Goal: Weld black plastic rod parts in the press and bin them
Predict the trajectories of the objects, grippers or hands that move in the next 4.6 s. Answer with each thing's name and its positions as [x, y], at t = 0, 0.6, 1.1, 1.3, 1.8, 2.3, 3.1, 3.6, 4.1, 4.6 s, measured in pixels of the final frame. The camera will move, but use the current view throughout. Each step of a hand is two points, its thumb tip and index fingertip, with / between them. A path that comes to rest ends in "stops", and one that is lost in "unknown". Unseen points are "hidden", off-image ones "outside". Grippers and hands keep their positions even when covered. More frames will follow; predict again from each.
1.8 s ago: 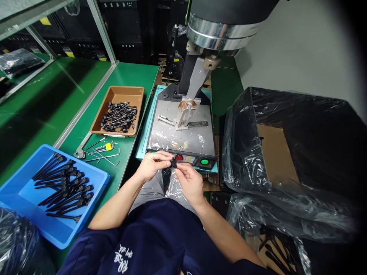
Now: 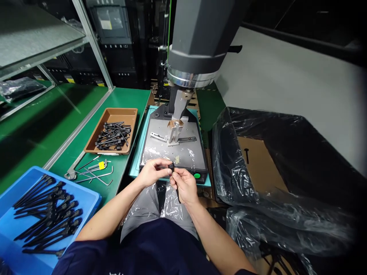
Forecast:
black plastic rod with knob head: [175, 180] [180, 169] [181, 160] [180, 160] [178, 155] [178, 144] [176, 130] stops
left hand: [172, 171]/[172, 163] [179, 160]/[180, 150] [181, 155]/[180, 144] [180, 155]/[180, 144] [181, 151]/[180, 143] [180, 134]/[179, 131] [179, 122]/[178, 122] [175, 122]/[177, 123] [169, 117]/[173, 118] [149, 154]/[144, 149]
right hand: [174, 171]/[175, 170] [181, 160]/[180, 159] [180, 154]/[187, 153] [178, 154]/[186, 153] [175, 152]/[183, 153] [177, 146]/[177, 145] [187, 156]/[188, 154] [189, 161]/[190, 159] [200, 160]/[200, 157] [191, 154]/[192, 154]

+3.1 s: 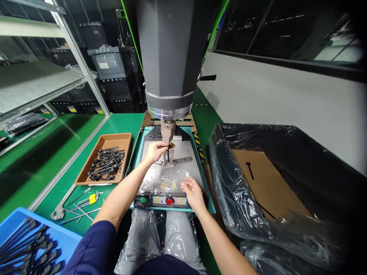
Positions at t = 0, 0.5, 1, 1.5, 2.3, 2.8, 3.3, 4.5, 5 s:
clear plastic film sheet: [162, 214] [162, 214] [162, 214] [165, 217] [165, 170] [165, 160] [164, 164] stops
left hand: [169, 148]/[169, 147] [166, 147]/[168, 148] [159, 143]/[163, 144] [143, 181]/[138, 175] [143, 142]/[141, 142] [147, 129]/[144, 132] [130, 147]/[130, 143] [138, 195]/[139, 193] [142, 200]/[135, 196]
right hand: [181, 182]/[184, 179] [184, 189]/[186, 185] [197, 185]/[198, 181] [187, 178]/[189, 178] [188, 138]/[194, 137] [183, 131]/[186, 128] [203, 148]/[205, 147] [209, 166]/[211, 165] [200, 203]/[205, 195]

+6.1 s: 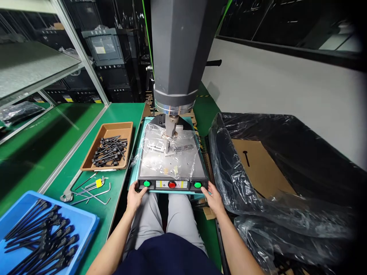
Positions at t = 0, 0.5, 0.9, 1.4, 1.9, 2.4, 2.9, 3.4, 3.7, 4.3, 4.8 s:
black plastic rod with knob head: [168, 144] [168, 144] [168, 144] [168, 144] [168, 144] [168, 144] [170, 139] [172, 175] [171, 180] [169, 184] [169, 190]
clear plastic film sheet: [166, 150] [166, 150] [167, 153] [165, 187] [168, 204] [166, 199] [169, 202] stops
left hand: [145, 187]/[138, 181] [138, 154]/[134, 149] [145, 142]/[142, 142] [137, 178]/[131, 183] [144, 202]/[136, 206] [141, 199]/[136, 193] [137, 196]/[136, 191] [159, 185]/[161, 178] [173, 189]/[172, 185] [173, 192]/[171, 189] [167, 177]/[167, 174]
right hand: [202, 187]/[205, 181] [204, 160]/[204, 156] [189, 154]/[191, 151] [198, 181]/[199, 182] [196, 201]/[197, 202] [184, 144]/[183, 142] [171, 133]/[170, 131] [178, 161]/[173, 155] [175, 169]/[171, 163] [171, 169]/[169, 165] [170, 175]/[169, 171]

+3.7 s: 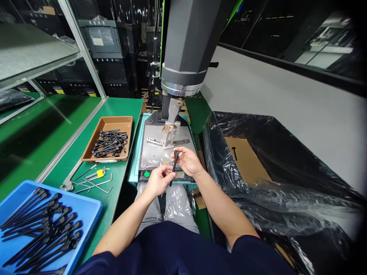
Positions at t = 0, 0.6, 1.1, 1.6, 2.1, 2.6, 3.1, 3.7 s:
black plastic rod with knob head: [174, 167] [172, 170] [171, 175] [172, 175] [174, 176] [173, 177] [173, 178] [181, 159]
left hand: [176, 174]/[175, 171] [176, 176]/[174, 175] [171, 162]/[170, 162] [172, 163]/[170, 164] [174, 163]/[171, 165] [173, 164]/[171, 166] [172, 165]/[170, 169] [170, 149]/[169, 151]
right hand: [180, 154]/[175, 150] [176, 155]/[172, 153] [175, 161]/[172, 158] [173, 163]/[173, 160] [176, 162]/[173, 160] [176, 161]/[171, 160] [173, 165]/[172, 163] [184, 158]/[184, 159]

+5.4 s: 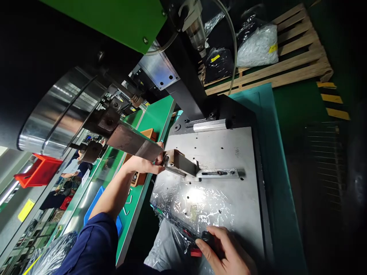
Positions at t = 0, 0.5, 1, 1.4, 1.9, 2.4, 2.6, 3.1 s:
black plastic rod with knob head: [194, 233] [193, 233] [192, 233] [191, 233] outside outside outside [88, 240]
left hand: [163, 168]/[158, 165] [163, 168]/[161, 161] [164, 168]/[165, 163] [144, 181]/[148, 169] outside/[126, 253] [93, 267]/[107, 248] [92, 259]/[105, 241] [81, 265]/[101, 253]

